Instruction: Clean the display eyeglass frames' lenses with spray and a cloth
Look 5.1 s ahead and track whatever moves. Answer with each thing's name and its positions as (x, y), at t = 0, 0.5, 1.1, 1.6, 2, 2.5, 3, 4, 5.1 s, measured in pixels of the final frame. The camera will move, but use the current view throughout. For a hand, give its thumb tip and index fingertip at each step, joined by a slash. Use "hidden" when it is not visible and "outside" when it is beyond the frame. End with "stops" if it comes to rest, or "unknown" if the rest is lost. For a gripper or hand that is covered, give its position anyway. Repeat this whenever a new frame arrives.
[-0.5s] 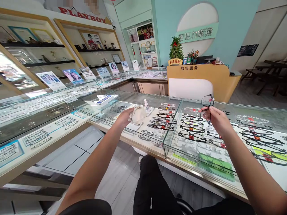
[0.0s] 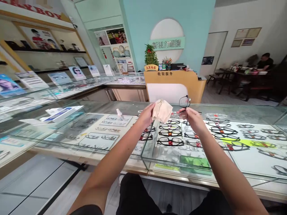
black-framed eyeglasses: (184, 108) (177, 111) (173, 115) (172, 114) (173, 113) (172, 114) (171, 115) (173, 112) (172, 115)
beige cleaning cloth: (162, 111) (169, 111) (168, 113) (169, 115) (169, 115) (167, 116) (167, 116) (168, 114) (168, 117)
left hand: (157, 103)/(158, 103) (167, 106)/(169, 107) (170, 109)/(167, 110) (172, 113)/(172, 115) (174, 113)/(172, 115) (171, 109)/(169, 111) (171, 108)/(170, 111) (174, 113)/(174, 112) (172, 110)/(173, 111)
right hand: (185, 109)/(180, 111) (179, 112)/(173, 117) (174, 117)/(170, 122) (173, 118)/(170, 124) (173, 116)/(171, 124) (179, 113)/(180, 112) (177, 115)/(177, 114) (173, 116)/(174, 120) (170, 119)/(173, 123)

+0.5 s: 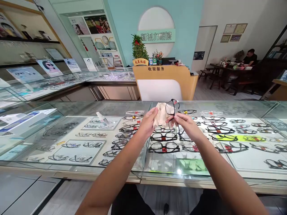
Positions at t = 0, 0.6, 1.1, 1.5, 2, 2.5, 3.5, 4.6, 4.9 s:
black-framed eyeglasses: (172, 115) (166, 119) (166, 118) (166, 117) (165, 119) (165, 119) (166, 116) (165, 120) (166, 121)
beige cleaning cloth: (161, 115) (161, 117) (162, 120) (161, 120) (160, 121) (160, 122) (161, 119) (160, 122) (159, 121)
left hand: (159, 108)/(161, 109) (163, 112)/(160, 113) (166, 117)/(165, 119) (168, 118)/(165, 119) (164, 112)/(162, 114) (164, 112)/(163, 113) (168, 117)/(168, 115) (166, 113)/(167, 114) (163, 111)/(165, 113)
right hand: (174, 116)/(167, 122) (168, 122)/(163, 128) (167, 124)/(163, 130) (167, 121)/(164, 130) (174, 117)/(176, 116) (172, 119)/(171, 119) (166, 121)/(168, 125) (163, 124)/(166, 129) (167, 121)/(167, 127)

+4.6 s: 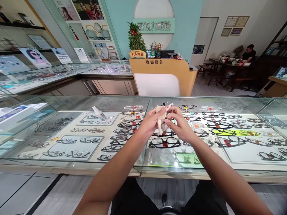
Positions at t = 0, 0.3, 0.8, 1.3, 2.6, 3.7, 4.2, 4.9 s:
black-framed eyeglasses: (166, 115) (168, 116) (168, 116) (177, 109) (176, 109) (175, 106) (166, 104) (170, 105)
beige cleaning cloth: (161, 117) (161, 116) (162, 118) (164, 115) (169, 126) (172, 123) (167, 114) (167, 116)
left hand: (167, 108)/(168, 109) (165, 106)/(166, 108) (169, 109)/(167, 111) (164, 104)/(165, 106) (169, 111)/(170, 123) (181, 119)/(176, 121) (172, 110)/(167, 115) (173, 112)/(168, 116)
right hand: (165, 120)/(168, 124) (169, 116)/(169, 122) (166, 118)/(168, 125) (180, 107)/(177, 113) (179, 109)/(177, 112) (178, 107)/(175, 112) (175, 122)/(175, 108) (171, 124)/(175, 119)

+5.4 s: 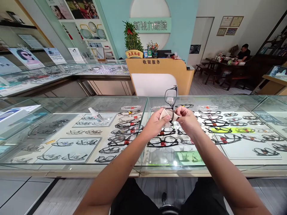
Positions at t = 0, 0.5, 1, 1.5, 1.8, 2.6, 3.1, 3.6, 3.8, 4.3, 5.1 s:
black-framed eyeglasses: (171, 106) (171, 105) (172, 107) (172, 108) (187, 101) (196, 78) (192, 81) (177, 59) (173, 56) (173, 55) (173, 60)
beige cleaning cloth: (168, 115) (165, 115) (167, 123) (166, 125) (157, 119) (150, 80) (158, 84) (142, 72) (139, 71) (139, 71) (141, 73)
left hand: (173, 115)/(171, 115) (172, 113)/(167, 116) (173, 116)/(171, 118) (168, 110)/(168, 119) (159, 104)/(162, 108) (183, 102)/(167, 46) (183, 91)/(174, 66) (167, 73)/(151, 48) (163, 71)/(146, 48) (164, 68)/(147, 48) (169, 69)/(148, 56)
right hand: (176, 121)/(180, 116) (175, 112)/(175, 109) (175, 108)/(173, 108) (172, 110)/(171, 111) (189, 100)/(187, 103) (198, 73)/(195, 91) (194, 77)/(192, 90) (188, 76)/(203, 45) (188, 73)/(200, 45) (189, 68)/(198, 49) (187, 71)/(191, 61)

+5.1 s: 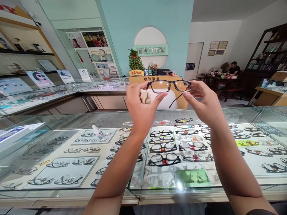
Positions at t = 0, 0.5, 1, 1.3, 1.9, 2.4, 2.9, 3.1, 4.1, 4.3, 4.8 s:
left hand: (168, 93)/(150, 84) (167, 93)/(152, 85) (164, 93)/(153, 86) (166, 93)/(153, 87) (165, 93)/(152, 87) (162, 94)/(153, 88) (164, 94)/(154, 90) (163, 93)/(153, 89) (167, 94)/(150, 83) stops
right hand: (183, 94)/(186, 85) (183, 94)/(187, 84) (185, 93)/(190, 82) (184, 94)/(190, 83) (183, 94)/(188, 84) (186, 93)/(189, 80) (186, 92)/(188, 79) (186, 92)/(187, 80) (182, 89)/(181, 86) (182, 89)/(182, 87) (185, 88)/(185, 83)

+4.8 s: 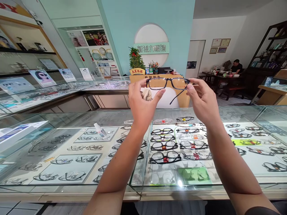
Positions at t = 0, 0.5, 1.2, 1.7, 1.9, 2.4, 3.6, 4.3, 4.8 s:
black-framed eyeglasses: (169, 83) (165, 81) (168, 84) (166, 85) (166, 85) (167, 86) (167, 87) (171, 92) (176, 99)
beige cleaning cloth: (147, 95) (145, 93) (146, 98) (147, 96) (148, 95) (146, 98) (150, 95) (154, 98) (156, 99)
left hand: (165, 89)/(149, 81) (161, 88)/(149, 80) (168, 95)/(143, 75) (164, 92)/(147, 77) (164, 93)/(148, 78) (164, 93)/(142, 77) (164, 94)/(151, 78) (173, 100)/(159, 78) (175, 106)/(165, 83)
right hand: (187, 86)/(186, 81) (187, 86)/(183, 79) (191, 81)/(184, 79) (191, 82)/(188, 81) (191, 82)/(189, 81) (192, 81)/(186, 81) (190, 82)/(185, 84) (183, 92)/(180, 92) (179, 98)/(177, 102)

